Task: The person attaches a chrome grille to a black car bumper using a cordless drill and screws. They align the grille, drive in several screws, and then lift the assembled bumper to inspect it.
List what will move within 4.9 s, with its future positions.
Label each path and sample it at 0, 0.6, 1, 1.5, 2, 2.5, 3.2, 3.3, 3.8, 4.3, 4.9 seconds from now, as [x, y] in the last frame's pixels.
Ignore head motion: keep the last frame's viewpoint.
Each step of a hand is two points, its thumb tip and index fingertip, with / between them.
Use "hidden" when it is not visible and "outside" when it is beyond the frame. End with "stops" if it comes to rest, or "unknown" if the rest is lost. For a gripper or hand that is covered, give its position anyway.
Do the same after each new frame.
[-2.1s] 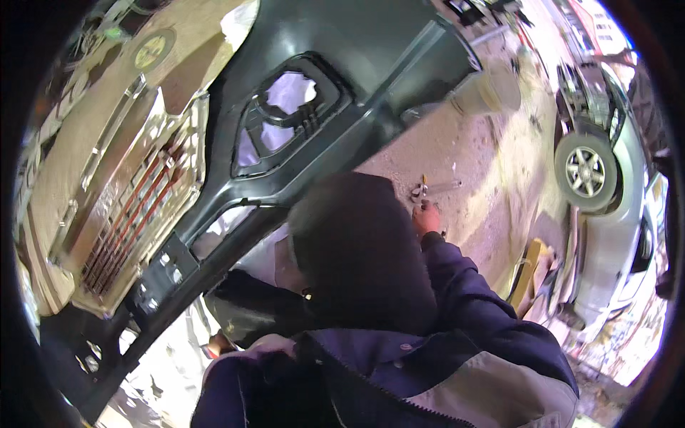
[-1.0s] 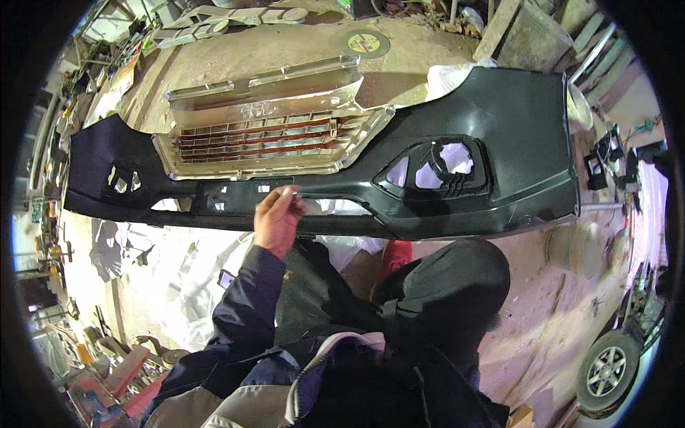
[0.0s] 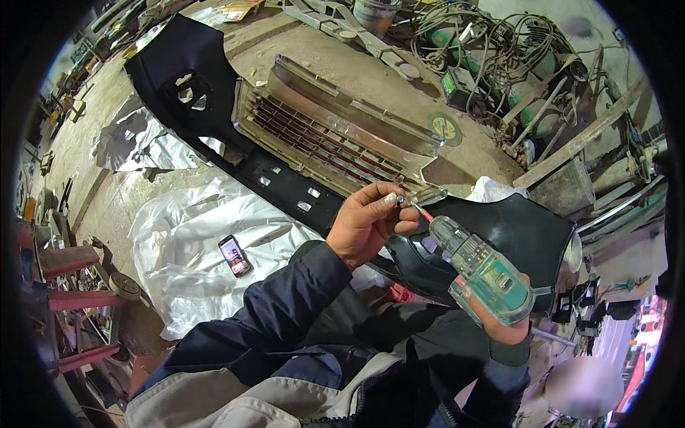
teal cordless drill: [487, 273] [477, 272] [481, 257] [487, 254] [510, 248] [516, 245] [545, 266] [546, 264] [550, 261] [542, 257] [489, 238]
black car bumper: [321, 205] [321, 205] [321, 205] [321, 205] [321, 205] [321, 205] [321, 205] [321, 205] [387, 232] [389, 229] [389, 222]
chrome grille: [337, 139] [337, 139] [337, 139] [337, 139] [337, 139] [337, 139] [337, 139] [337, 139] [343, 157] [346, 154] [348, 145]
small silver screw: [401, 199] [408, 205] [411, 199] [449, 182] [480, 168] [489, 148] [543, 194] [544, 204] [540, 215] [522, 215] [465, 202]
left hand: [391, 194]/[401, 192] [400, 200]/[407, 199] [406, 195]/[411, 195] [341, 219]/[345, 212] [247, 280]/[233, 263] [220, 238]/[206, 222] [425, 189]/[432, 180] [431, 196]/[438, 188] [424, 207]/[429, 207] [429, 208]/[432, 208] [434, 201]/[438, 201]
right hand: [480, 299]/[468, 276] [469, 286]/[457, 265] [458, 278]/[456, 263] [483, 263]/[469, 251] [497, 259]/[491, 247] [504, 255]/[500, 243] [530, 280]/[529, 265] [534, 282]/[529, 267] [544, 269]/[538, 262] [526, 264]/[520, 259] [476, 238]/[470, 241]

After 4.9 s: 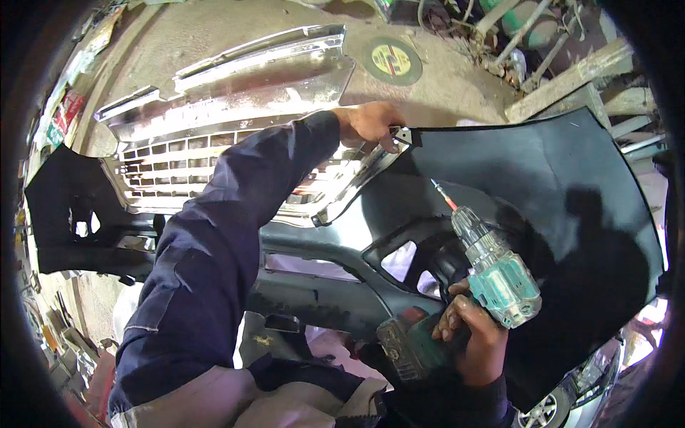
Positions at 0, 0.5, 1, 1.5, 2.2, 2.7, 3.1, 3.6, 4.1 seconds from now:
teal cordless drill: [495, 284] [485, 234] [458, 232] [469, 252] [492, 264] [491, 268] [492, 266] [495, 269] [496, 261]
black car bumper: [321, 244] [346, 219] [338, 213] [339, 256] [336, 296] [337, 305] stops
chrome grille: [225, 134] [241, 121] [220, 97] [207, 100] [188, 122] stops
small silver screw: [437, 186] [434, 130] [434, 124] [450, 141] [471, 146] [470, 146] [472, 147] [462, 151] [458, 153]
left hand: [390, 152]/[399, 141] [404, 134]/[423, 118] [410, 118]/[431, 101] [418, 125]/[440, 104] [459, 176]/[487, 118] [460, 158]/[490, 141] [457, 154]/[486, 142] [454, 152]/[480, 143] [444, 160]/[481, 142]
right hand: [462, 300]/[455, 289] [449, 247]/[449, 238] [424, 239]/[431, 228] [433, 261]/[438, 249] [453, 267]/[452, 256] [451, 269]/[451, 260] [455, 269]/[454, 259] [461, 273]/[458, 260] [466, 267]/[457, 257]

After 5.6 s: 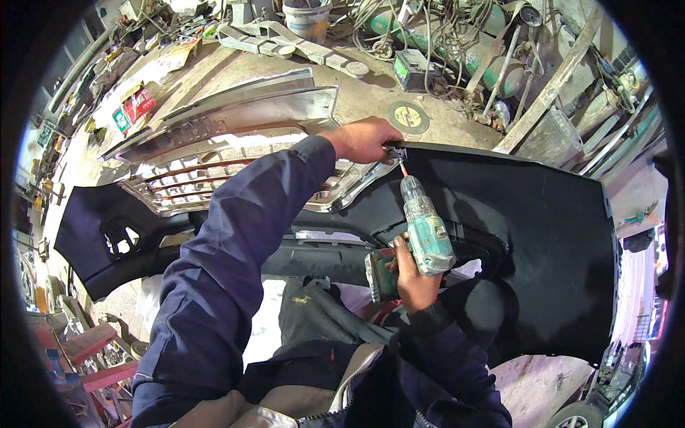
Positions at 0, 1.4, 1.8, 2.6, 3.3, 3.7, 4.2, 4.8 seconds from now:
teal cordless drill: [426, 235] [395, 229] [405, 238] [402, 235] [403, 236] [403, 236] [407, 241] [458, 261]
black car bumper: [332, 225] [342, 226] [342, 227] [346, 229] [345, 231] [346, 232] [342, 235] [323, 245]
chrome grille: [230, 148] [237, 144] [239, 145] [239, 144] [238, 146] [239, 146] [237, 147] [224, 161]
left hand: [387, 162]/[396, 151] [387, 161]/[397, 149] [389, 164]/[397, 149] [389, 165]/[395, 152] [389, 165]/[395, 152] [388, 168]/[396, 152] [392, 165]/[396, 152] [399, 149]/[403, 133]
right hand: [397, 242]/[399, 239] [369, 245]/[372, 248] [374, 257]/[389, 241] [378, 249]/[379, 255] [377, 250]/[378, 257] [373, 257]/[386, 242] [384, 251]/[389, 248] [431, 262]/[428, 257]

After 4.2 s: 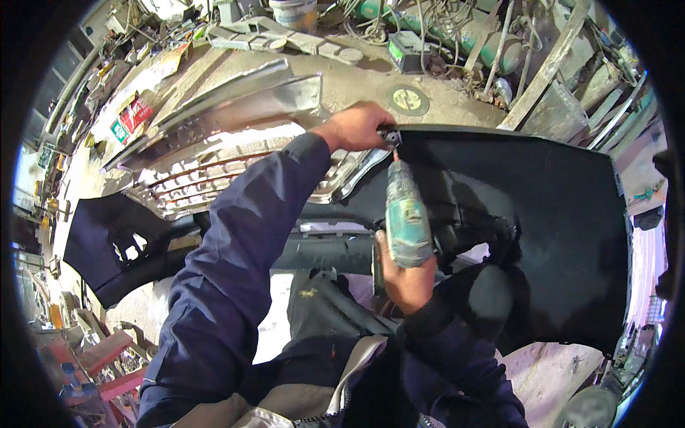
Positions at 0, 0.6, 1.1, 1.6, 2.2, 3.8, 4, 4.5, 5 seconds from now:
teal cordless drill: [407, 223] [461, 241] [476, 292] [465, 269] [454, 274] [384, 321] [383, 319] [400, 310] [417, 309]
black car bumper: [332, 217] [321, 232] [337, 238] [333, 242] [246, 266] stops
chrome grille: [227, 141] [220, 149] [253, 158] [267, 174] [258, 170] stops
small silver screw: hidden hidden hidden hidden hidden [308, 242] [307, 241] [310, 243] [318, 228]
left hand: [388, 147]/[391, 134] [395, 131]/[398, 115] [384, 161]/[386, 151] [382, 179]/[386, 162] [249, 261]/[241, 265] [299, 243]/[301, 244] [299, 244]/[300, 243] [303, 246]/[304, 239] [316, 257]/[326, 204]
right hand: [384, 235]/[389, 232] [433, 243]/[430, 238] [441, 298]/[437, 289] [435, 281]/[424, 275] [426, 292]/[417, 281] [355, 348]/[358, 331] [355, 348]/[357, 332] [365, 344]/[362, 328] [394, 341]/[370, 326]

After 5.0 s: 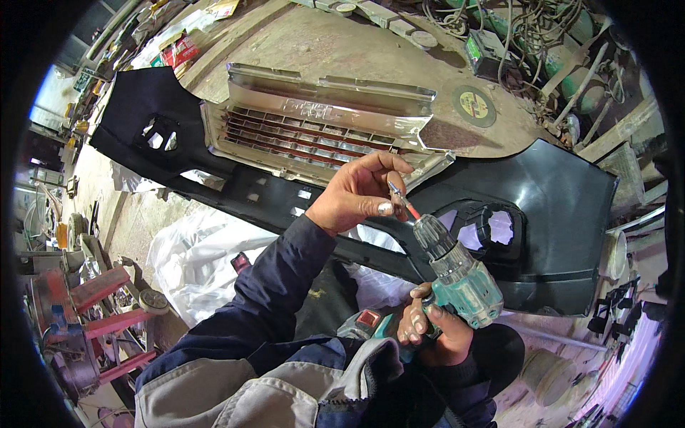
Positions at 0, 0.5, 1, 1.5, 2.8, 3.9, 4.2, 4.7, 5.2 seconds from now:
teal cordless drill: [460, 284] [497, 300] [512, 314] [503, 290] [476, 265] [456, 260] [439, 252] [428, 252] [442, 255]
black car bumper: [310, 203] [310, 203] [411, 207] [425, 185] [423, 288] [420, 313] [421, 316] [415, 323] [413, 330]
chrome grille: [316, 126] [316, 126] [325, 132] [322, 120] [271, 125] stops
small silver screw: [394, 189] [455, 200] [478, 236] [462, 208] [467, 174] [462, 178] [459, 177] [461, 187] [464, 190]
left hand: [391, 212]/[409, 171] [427, 163]/[430, 147] [429, 171]/[436, 170] [439, 157]/[448, 155] [447, 164]/[453, 147] [446, 167]/[453, 149] stops
right hand: [435, 307]/[414, 291] [473, 325]/[455, 301] [480, 310]/[467, 300] [474, 300]/[461, 286] [447, 268]/[450, 258] [428, 266]/[439, 257] [410, 266]/[427, 251] [389, 269]/[421, 253] [402, 271]/[428, 254]

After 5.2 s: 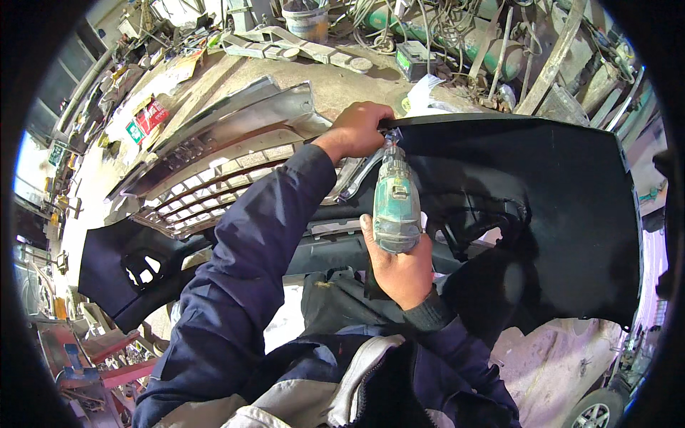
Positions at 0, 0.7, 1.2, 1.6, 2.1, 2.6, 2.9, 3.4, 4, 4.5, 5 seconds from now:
teal cordless drill: [396, 205] [399, 210] [399, 208] [392, 209] [462, 226] [464, 69] [431, 69] [416, 90] [435, 103] [517, 124] [572, 140]
black car bumper: [337, 216] [339, 216] [338, 217] [339, 218] [337, 219] [250, 242] [254, 239] [292, 238] [310, 233] [319, 185] [335, 202]
chrome grille: [230, 158] [228, 162] [230, 159] [229, 160] [229, 159] [230, 171] [230, 167] [221, 176] [261, 170] [298, 140] [311, 146]
left hand: [387, 141]/[390, 124] [388, 140]/[389, 123] [386, 139]/[389, 125] [389, 139]/[389, 123] [385, 140]/[394, 127] [400, 144]/[401, 129] [400, 141]/[402, 126] [276, 145]/[270, 135] [170, 154]/[174, 148] [210, 131]/[216, 124] [275, 109]/[273, 108]
right hand: [363, 232]/[382, 209] [377, 237]/[395, 214] [378, 230]/[392, 208] [393, 231]/[409, 217] [433, 244]/[434, 232] [446, 78]/[435, 77] [424, 77]/[422, 83] [409, 103]/[415, 93] [434, 128]/[432, 109] [518, 135]/[515, 125] [564, 145]/[554, 137]

